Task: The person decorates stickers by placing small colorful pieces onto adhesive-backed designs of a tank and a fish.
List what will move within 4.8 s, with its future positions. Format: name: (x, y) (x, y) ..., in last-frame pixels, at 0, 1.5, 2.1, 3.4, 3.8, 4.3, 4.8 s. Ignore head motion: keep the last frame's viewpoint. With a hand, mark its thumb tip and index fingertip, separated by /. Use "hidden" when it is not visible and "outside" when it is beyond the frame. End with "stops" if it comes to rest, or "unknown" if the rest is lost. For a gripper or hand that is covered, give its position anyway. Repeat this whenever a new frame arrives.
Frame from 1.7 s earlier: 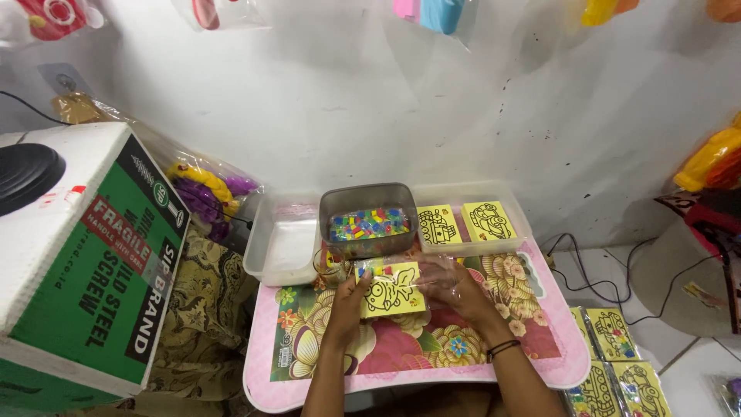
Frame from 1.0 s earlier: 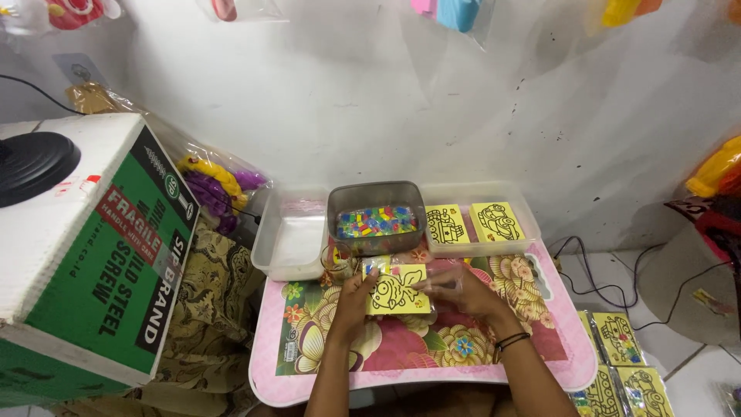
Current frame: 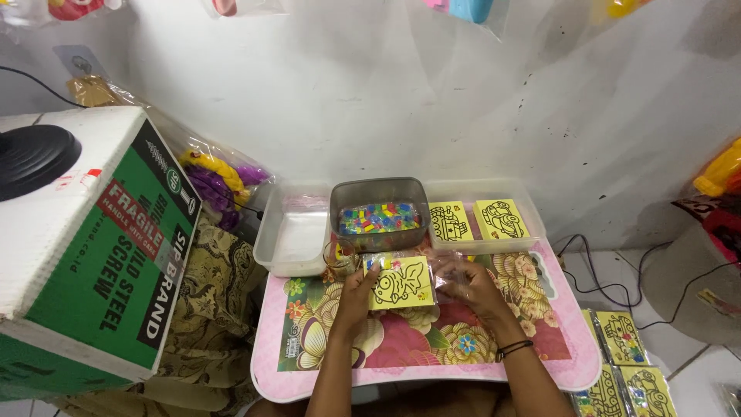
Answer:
left hand: (375, 265)/(388, 276) (377, 265)/(391, 275) (373, 264)/(387, 274) (406, 291)/(394, 261) (401, 288)/(390, 256) (408, 296)/(403, 271) (408, 296)/(401, 271)
right hand: (439, 288)/(439, 280) (424, 296)/(418, 286) (482, 258)/(451, 244) (440, 282)/(446, 245) (442, 281)/(441, 253) (432, 288)/(431, 280) (429, 291)/(431, 286)

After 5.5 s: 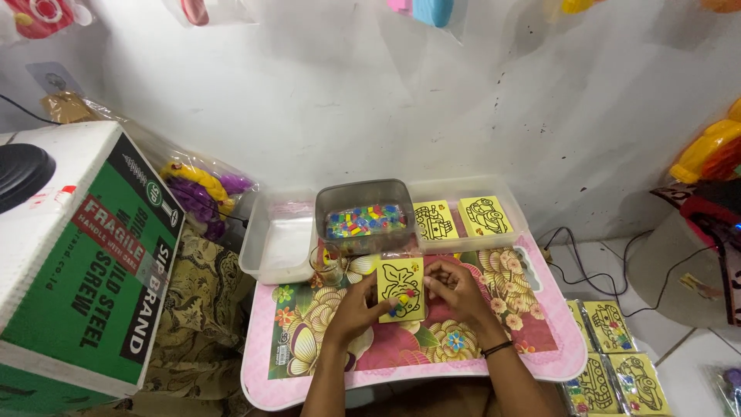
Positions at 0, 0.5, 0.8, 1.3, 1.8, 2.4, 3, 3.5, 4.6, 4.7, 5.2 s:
yellow fish card packet with colorful pieces: (401, 288) (402, 291) (402, 291) (406, 300) (404, 302) (410, 301) (407, 298) (408, 296) (403, 298) (404, 300) (409, 315)
left hand: (396, 300)/(394, 276) (390, 288)/(399, 283) (389, 289)/(395, 288) (381, 278)/(387, 277) (377, 275)/(379, 274) (381, 276)/(378, 286) (395, 293)/(391, 283) (399, 292)/(398, 268) (383, 280)/(381, 261) (383, 283)/(382, 265) (389, 295)/(384, 280)
right hand: (426, 281)/(423, 279) (424, 283)/(425, 283) (428, 280)/(436, 245) (426, 285)/(423, 251) (424, 277)/(424, 281) (426, 275)/(425, 278) (420, 274)/(421, 270) (414, 285)/(411, 261) (410, 293)/(407, 265) (408, 298)/(406, 266) (413, 295)/(413, 265)

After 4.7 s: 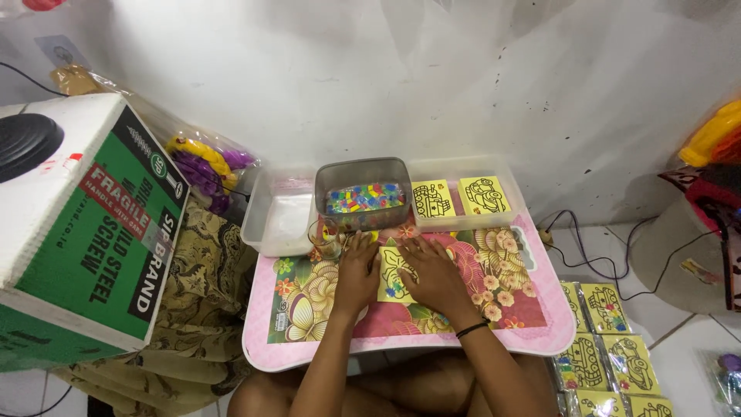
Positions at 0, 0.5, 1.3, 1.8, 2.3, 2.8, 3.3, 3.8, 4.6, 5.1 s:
yellow fish card packet with colorful pieces: (396, 275) (400, 288) (420, 275) (576, 294) (685, 344) (646, 362) (588, 347) (575, 339) (577, 340) (587, 339)
left hand: (377, 258)/(376, 240) (381, 269)/(377, 255) (373, 259)/(376, 256) (377, 253)/(379, 253) (377, 258)/(379, 252) (373, 252)/(375, 248) (368, 258)/(370, 255) stops
right hand: (400, 272)/(400, 242) (405, 269)/(406, 241) (436, 249)/(436, 232) (601, 271)/(600, 260) (709, 316)/(722, 324) (664, 340)/(668, 344) (601, 322)/(608, 322) (558, 344)/(567, 323) (576, 344)/(579, 322) (587, 391)/(593, 389)

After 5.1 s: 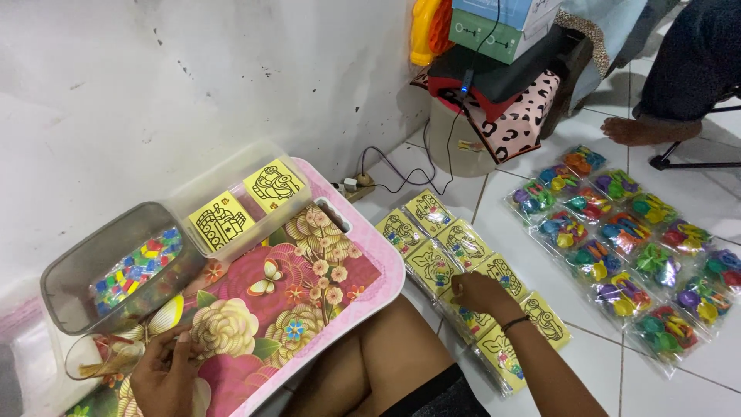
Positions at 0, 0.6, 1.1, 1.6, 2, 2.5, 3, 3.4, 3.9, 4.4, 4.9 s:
left hand: (185, 336)/(188, 328) (185, 335)/(187, 327) (185, 333)/(187, 326) (186, 333)/(188, 326) (184, 332)/(187, 324) (185, 327)/(188, 323) stops
right hand: (456, 302)/(460, 296) (476, 279)/(469, 274) (481, 284)/(476, 268) (469, 283)/(467, 279) (473, 279)/(472, 275) (524, 315)/(520, 299) (501, 326)/(519, 305) (502, 328)/(516, 306) (502, 329)/(514, 307) (499, 328)/(513, 304) (506, 304)/(521, 294)

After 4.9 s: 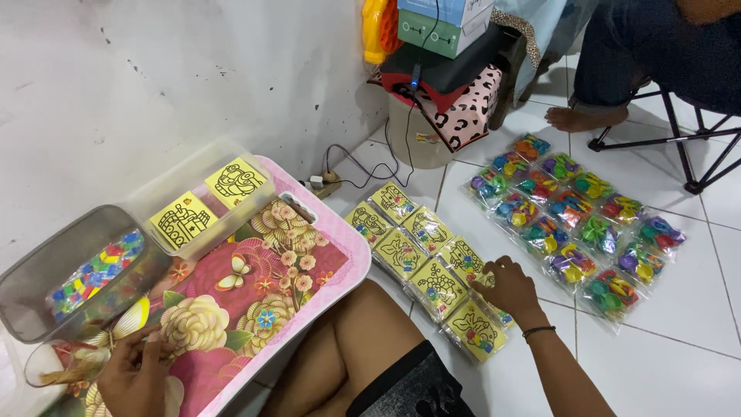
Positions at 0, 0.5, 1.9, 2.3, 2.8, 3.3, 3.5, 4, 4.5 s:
empty clear plastic bag: hidden hidden hidden hidden (50, 362) (52, 360) (52, 363) outside (57, 296)
left hand: (154, 337)/(157, 331) (160, 336)/(166, 328) (15, 364)/(17, 352) (3, 374)/outside (81, 375)/(72, 376) (87, 371)/(61, 380) (87, 371)/(67, 382) outside (69, 326)/(60, 340)
right hand: (472, 285)/(485, 274) (359, 238)/(367, 217) (232, 286)/(235, 281) (233, 283)/(239, 278) (239, 282)/(243, 278) (240, 282)/(243, 276) (240, 282)/(243, 277) (238, 282)/(243, 278) (234, 273)/(238, 269)

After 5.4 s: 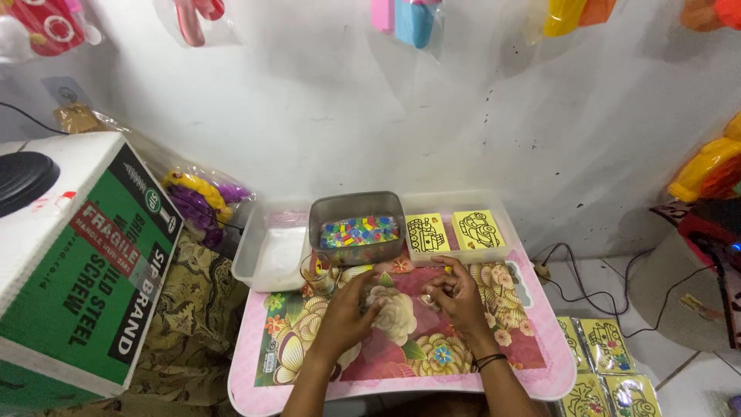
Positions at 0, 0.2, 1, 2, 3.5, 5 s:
empty clear plastic bag: (405, 290) (401, 291) (393, 310) (393, 301) (401, 298) (406, 291)
left hand: (385, 303)/(381, 274) (378, 304)/(376, 289) (374, 306)/(372, 303) (323, 295)/(306, 280) (378, 306)/(378, 294) (379, 299)/(377, 308)
right hand: (428, 288)/(433, 260) (428, 288)/(433, 261) (417, 301)/(424, 306) (422, 294)/(425, 300) (426, 295)/(426, 285) (431, 292)/(428, 305)

